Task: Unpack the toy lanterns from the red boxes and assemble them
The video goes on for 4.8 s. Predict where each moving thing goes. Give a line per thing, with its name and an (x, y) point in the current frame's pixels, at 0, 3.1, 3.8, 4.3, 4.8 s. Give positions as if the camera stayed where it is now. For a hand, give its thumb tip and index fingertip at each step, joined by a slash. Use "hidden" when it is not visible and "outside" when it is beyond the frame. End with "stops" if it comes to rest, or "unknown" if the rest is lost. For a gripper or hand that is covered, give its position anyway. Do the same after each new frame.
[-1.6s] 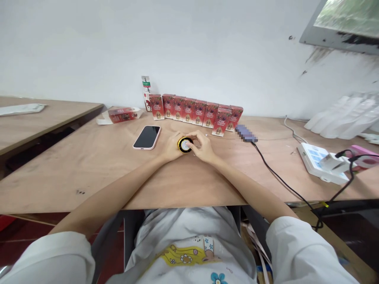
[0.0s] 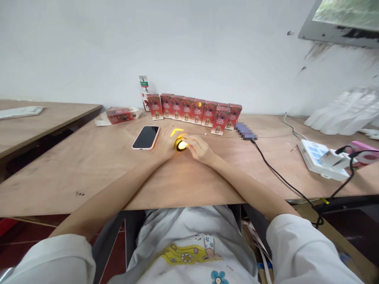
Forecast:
gold toy lantern: (181, 144) hidden hidden hidden (189, 138)

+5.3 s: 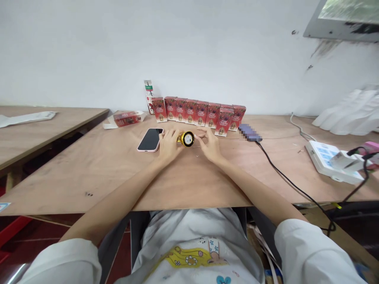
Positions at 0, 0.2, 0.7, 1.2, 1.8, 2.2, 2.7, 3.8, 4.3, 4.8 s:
gold toy lantern: (186, 139) (185, 138) (185, 139) (185, 140) (184, 140) (184, 142) (185, 142) (178, 137) stops
left hand: (186, 142)/(184, 134) (186, 141)/(183, 134) (186, 142)/(183, 133) (186, 143)/(183, 134) (183, 142)/(182, 135) (184, 143)/(181, 137) (182, 144)/(182, 137) (177, 131)/(174, 132) (176, 130)/(173, 133) (177, 132)/(176, 134)
right hand: (196, 135)/(198, 132) (196, 136)/(200, 134) (194, 142)/(192, 139) (193, 146)/(190, 148) (194, 142)/(192, 142) (193, 144)/(192, 145) (194, 143)/(193, 146) (200, 137)/(200, 139) (194, 150)/(198, 141) (192, 147)/(195, 132)

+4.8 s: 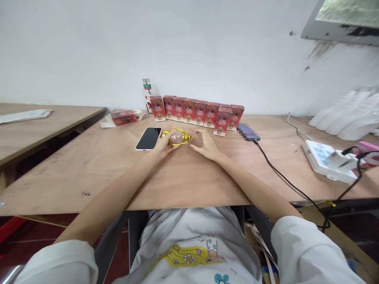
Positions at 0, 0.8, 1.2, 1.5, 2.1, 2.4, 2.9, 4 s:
gold toy lantern: (177, 138) (177, 138) (179, 138) (179, 140) (180, 140) (179, 140) (178, 139) (193, 130)
left hand: (176, 131)/(175, 133) (176, 131)/(176, 132) (176, 130)/(176, 133) (178, 131)/(178, 134) (178, 132)/(179, 134) (178, 132)/(178, 133) (179, 133)/(177, 133) (192, 138)/(191, 134)
right hand: (191, 146)/(193, 131) (192, 146)/(195, 131) (192, 147)/(193, 132) (192, 148)/(192, 131) (191, 149)/(190, 134) (191, 148)/(190, 136) (192, 148)/(190, 136) (193, 139)/(186, 133)

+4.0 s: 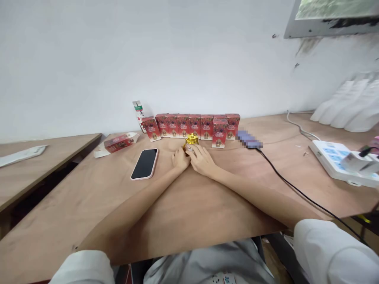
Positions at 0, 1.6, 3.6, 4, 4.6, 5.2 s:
right hand: (191, 158)/(184, 153) (196, 154)/(193, 155) unknown

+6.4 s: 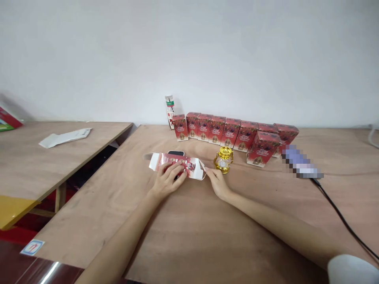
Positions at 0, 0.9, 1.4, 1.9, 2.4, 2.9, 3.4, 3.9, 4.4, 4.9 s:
red lantern box with white flaps: (178, 165) (185, 156) (181, 170) (178, 171) stops
left hand: (182, 170)/(186, 173) (183, 174)/(192, 174) (186, 177)/(192, 173) (190, 182)/(188, 171) (189, 178)/(193, 172) (187, 177)/(189, 169) (188, 179)/(188, 173) (192, 183)/(194, 175) stops
right hand: (204, 167)/(199, 176) (208, 171)/(202, 163) (196, 181)/(196, 166) (201, 176)/(201, 167) (201, 175)/(201, 168) (205, 176)/(197, 170) (201, 172)/(192, 171) (198, 181)/(197, 171) (199, 180)/(200, 176) (197, 178)/(199, 173)

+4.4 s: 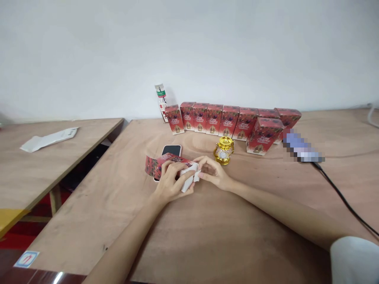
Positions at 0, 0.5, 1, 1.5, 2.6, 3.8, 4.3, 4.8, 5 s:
gold toy lantern: (224, 151) (224, 151) (224, 151) (224, 151) (224, 151) (226, 138) (209, 139) (208, 143) (210, 147)
red lantern box with white flaps: (175, 169) (174, 169) (174, 169) (177, 169) (190, 164) (206, 156) (208, 158) stops
left hand: (192, 180)/(194, 172) (192, 178)/(194, 172) (191, 177)/(192, 171) (195, 181)/(196, 177) (199, 184)/(181, 154) (208, 170)/(193, 145) (209, 170)/(195, 142) (208, 169)/(197, 139) (208, 170)/(202, 141)
right hand: (199, 175)/(199, 171) (196, 174)/(198, 167) (195, 173)/(195, 164) (193, 179)/(188, 165) (192, 186)/(196, 152) (237, 144)/(226, 123) (206, 154)/(206, 128) (205, 153)/(209, 143) (209, 150)/(202, 143)

